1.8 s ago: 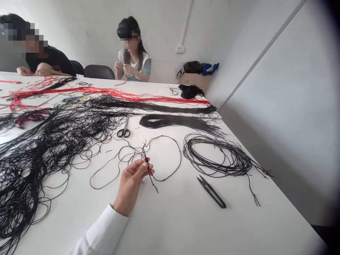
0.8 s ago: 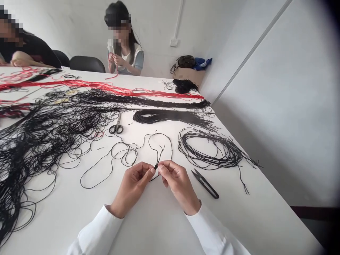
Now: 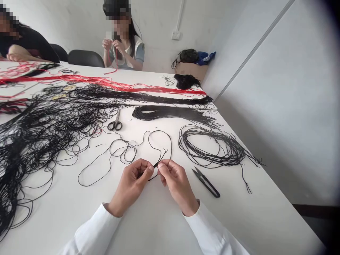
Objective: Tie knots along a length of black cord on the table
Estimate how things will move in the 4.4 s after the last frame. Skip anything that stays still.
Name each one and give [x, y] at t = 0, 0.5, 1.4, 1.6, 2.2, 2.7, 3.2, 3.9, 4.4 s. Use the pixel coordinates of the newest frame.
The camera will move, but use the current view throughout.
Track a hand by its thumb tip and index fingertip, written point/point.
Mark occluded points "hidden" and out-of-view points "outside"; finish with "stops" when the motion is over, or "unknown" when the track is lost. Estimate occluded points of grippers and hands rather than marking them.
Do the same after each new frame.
knotted black cord loop: [158, 157] [159, 159] [159, 163] stops
right hand: [159, 162]/[159, 172] [157, 164]/[157, 173] [160, 161]/[159, 169] [158, 162]/[157, 168] [156, 166]/[157, 174] [156, 167]/[156, 175] stops

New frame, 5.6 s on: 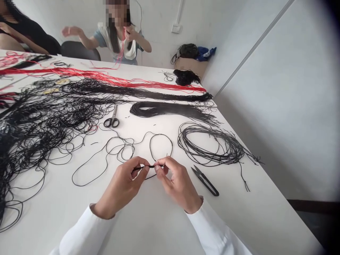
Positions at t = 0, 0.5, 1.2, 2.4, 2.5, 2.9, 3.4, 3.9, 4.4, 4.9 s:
knotted black cord loop: [158, 159] [155, 157] [158, 157] [160, 159] [160, 160] [160, 160] [163, 166] [164, 166] [164, 164] [160, 160]
left hand: [148, 167]/[148, 171] [145, 158]/[143, 165] [148, 159]/[146, 166] [152, 163]/[149, 171] [151, 163]/[149, 171] [152, 164]/[150, 172] [157, 172]/[154, 179] [157, 173]/[155, 180] [157, 170]/[154, 178] [154, 162]/[150, 173]
right hand: [157, 167]/[154, 170] [150, 179]/[150, 174] [108, 220]/[121, 223] [104, 225]/[114, 221] [105, 226]/[114, 222] [106, 229]/[116, 225] [108, 224]/[119, 224] [107, 223]/[124, 224] [103, 234]/[113, 225] [101, 232]/[112, 224]

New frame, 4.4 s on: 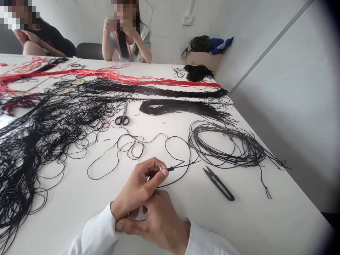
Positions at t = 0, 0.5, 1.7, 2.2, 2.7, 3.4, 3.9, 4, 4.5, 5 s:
knotted black cord loop: [175, 163] [171, 159] [171, 159] [171, 159] [171, 159] [171, 157] [170, 159] [170, 159] [173, 165] [166, 161]
left hand: [168, 169]/[164, 177] [164, 161]/[160, 171] [165, 162]/[160, 172] [165, 161]/[160, 172] [164, 161]/[160, 172] [160, 158]/[159, 166] [159, 162]/[158, 168] [160, 163]/[158, 168] [164, 167]/[161, 173] [155, 157]/[152, 161]
right hand: [115, 226]/[124, 219] [114, 225]/[124, 218] [114, 224]/[123, 218] [114, 224]/[124, 218] [115, 224]/[124, 217] [136, 195]/[149, 208] [168, 163]/[163, 165] [168, 164]/[164, 166] [168, 164]/[165, 170] [180, 163]/[185, 156]

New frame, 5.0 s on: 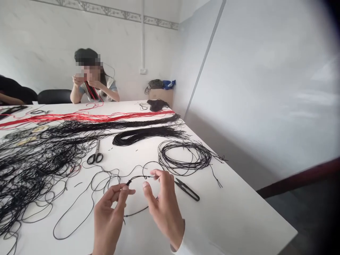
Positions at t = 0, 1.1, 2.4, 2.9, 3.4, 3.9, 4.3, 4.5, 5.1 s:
knotted black cord loop: [138, 186] [202, 126] [171, 153] [168, 151] [157, 190] [160, 178] [179, 156] [180, 156] [184, 154]
right hand: [149, 183]/[152, 176] [200, 111]/[195, 110] [193, 147]/[189, 141] [184, 151]/[179, 146] [185, 190]/[178, 191] [183, 161]/[181, 154] [190, 138]/[191, 138] [193, 136]/[192, 138] [164, 163]/[167, 166]

